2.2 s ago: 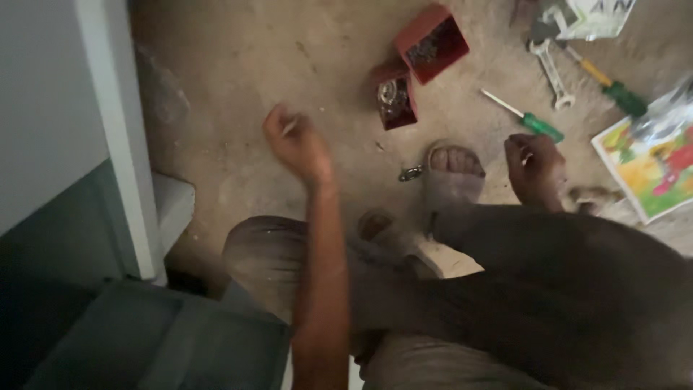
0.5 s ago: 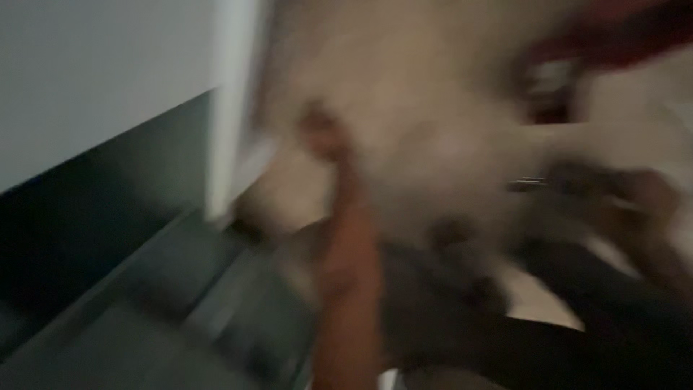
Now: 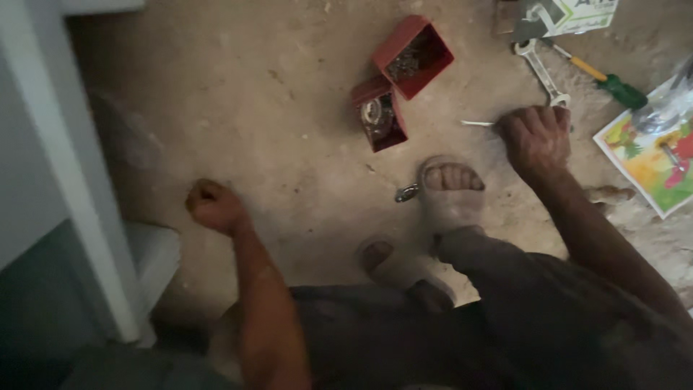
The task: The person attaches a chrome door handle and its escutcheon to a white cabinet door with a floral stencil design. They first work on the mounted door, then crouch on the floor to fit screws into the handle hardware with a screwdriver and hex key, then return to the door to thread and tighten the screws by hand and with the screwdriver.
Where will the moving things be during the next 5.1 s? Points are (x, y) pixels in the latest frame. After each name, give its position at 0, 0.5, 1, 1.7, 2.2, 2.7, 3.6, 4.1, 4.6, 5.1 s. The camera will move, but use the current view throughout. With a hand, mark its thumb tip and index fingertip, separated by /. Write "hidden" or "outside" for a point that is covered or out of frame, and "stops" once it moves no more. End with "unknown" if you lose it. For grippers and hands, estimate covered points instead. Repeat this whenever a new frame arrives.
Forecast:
left hand: (196, 177)/(206, 185) (240, 83)/(228, 77) unknown
right hand: (510, 131)/(513, 131) (304, 42)/(288, 27) unknown

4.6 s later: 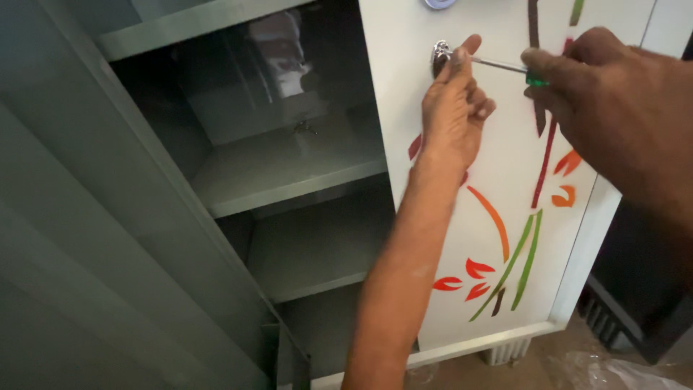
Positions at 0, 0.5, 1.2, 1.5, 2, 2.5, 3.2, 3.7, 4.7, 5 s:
green-handled screwdriver: (527, 74) (521, 66) (484, 55) (476, 56) (497, 47) (491, 46) (462, 49) (461, 50) (462, 56) (478, 60)
left hand: (460, 55)/(477, 43) (464, 54)/(479, 34) (459, 56)/(474, 38) (443, 67)/(447, 58) (447, 65)/(385, 56) (446, 65)/(387, 58) (443, 64)/(385, 60) (468, 85)/(425, 56) (453, 95)/(431, 73) (443, 113)/(414, 98)
right hand: (532, 96)/(537, 60) (529, 80)/(534, 55) (526, 88)/(517, 57) (515, 87)/(510, 61) (487, 87)/(497, 69) (510, 96)/(513, 65) (519, 88)/(539, 69) (519, 93)/(541, 73) (523, 116)/(480, 64) (530, 113)/(533, 78)

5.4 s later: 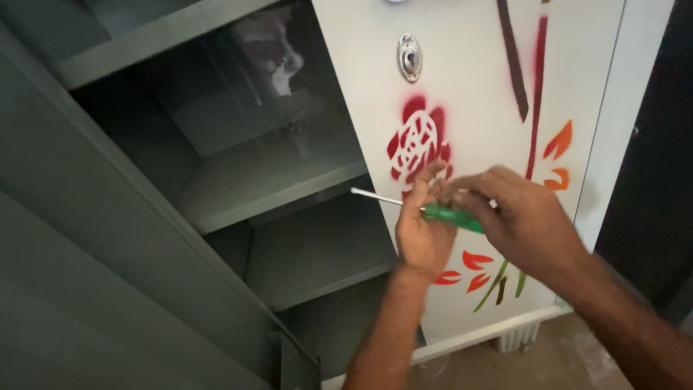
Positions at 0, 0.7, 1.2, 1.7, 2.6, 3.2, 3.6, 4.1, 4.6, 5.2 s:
green-handled screwdriver: (424, 209) (420, 222) (352, 48) (358, 39) (354, 36) (356, 38) (358, 40) (358, 45) (361, 38) (363, 43)
small metal screw: hidden hidden hidden (432, 115) (422, 79) (412, 77) stops
left hand: (420, 188)/(447, 167) (417, 200)/(427, 171) (411, 61)/(328, 20) (406, 59)/(318, 6) (397, 69)/outside (403, 69)/(309, 14) (406, 65)/(311, 16) (408, 67)/(336, 34) (409, 64)/(334, 30) (413, 65)/(346, 32)
right hand: (454, 210)/(448, 198) (449, 206)/(443, 192) (447, 129)/(448, 125) (442, 114)/(436, 106) (428, 85)/(422, 84) (422, 77)/(420, 77) (423, 77)/(426, 78) stops

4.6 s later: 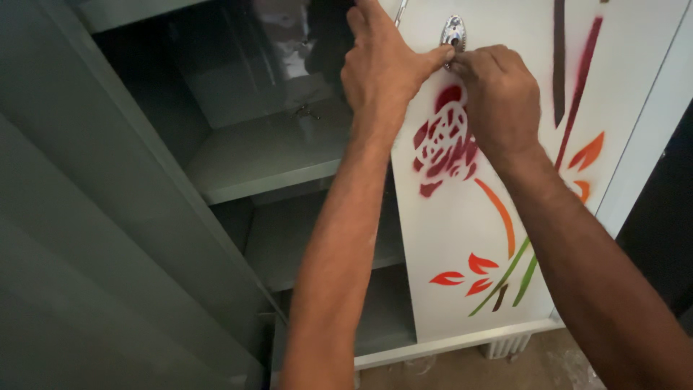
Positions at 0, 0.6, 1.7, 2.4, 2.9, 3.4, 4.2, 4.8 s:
green-handled screwdriver: (400, 14) (401, 21) (361, 127) (360, 125) hidden hidden hidden hidden
left hand: (447, 49)/(372, 2) (450, 51)/(384, 6) (455, 47)/(419, 49) (449, 47)/(406, 44) unknown

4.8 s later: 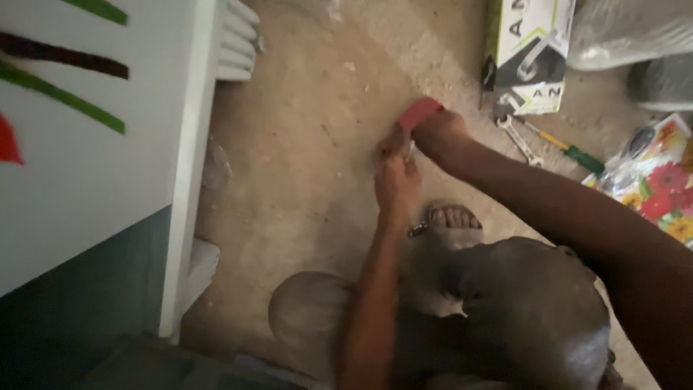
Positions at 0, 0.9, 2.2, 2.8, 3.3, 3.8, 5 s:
left hand: (411, 155)/(404, 125) (373, 163)/(373, 137) unknown
right hand: (426, 142)/(427, 142) (421, 128)/(401, 121) unknown

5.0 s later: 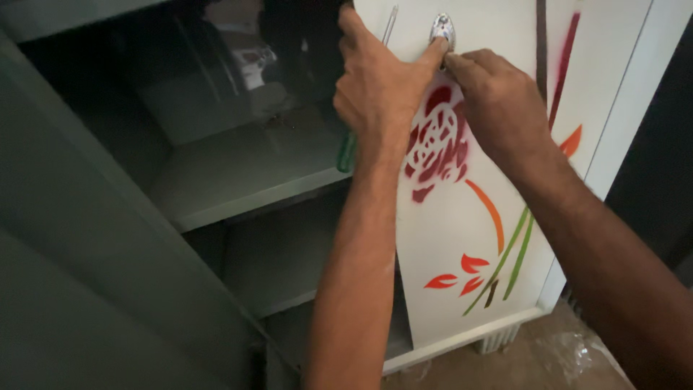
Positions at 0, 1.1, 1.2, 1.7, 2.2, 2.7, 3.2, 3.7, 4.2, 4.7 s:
green-handled screwdriver: (366, 91) (369, 93) (369, 92) (367, 93) (368, 93) (353, 153) (353, 154) (351, 154) (349, 161) (369, 88)
left hand: (438, 46)/(348, 8) (439, 46)/(351, 14) (441, 46)/(350, 12) (443, 44)/(346, 9) (441, 47)/(351, 13) (440, 49)/(361, 21) (439, 49)/(371, 33) (443, 50)/(372, 30) (434, 52)/(361, 29) (408, 81)/(350, 62)
right hand: (460, 72)/(450, 59) (454, 69)/(458, 61) (457, 71)/(458, 62) (443, 74)/(467, 62) (466, 85)/(455, 60) (460, 79)/(457, 71) (449, 75)/(455, 75) (453, 68)/(455, 67) (452, 67)/(448, 66) (449, 64)/(446, 63)

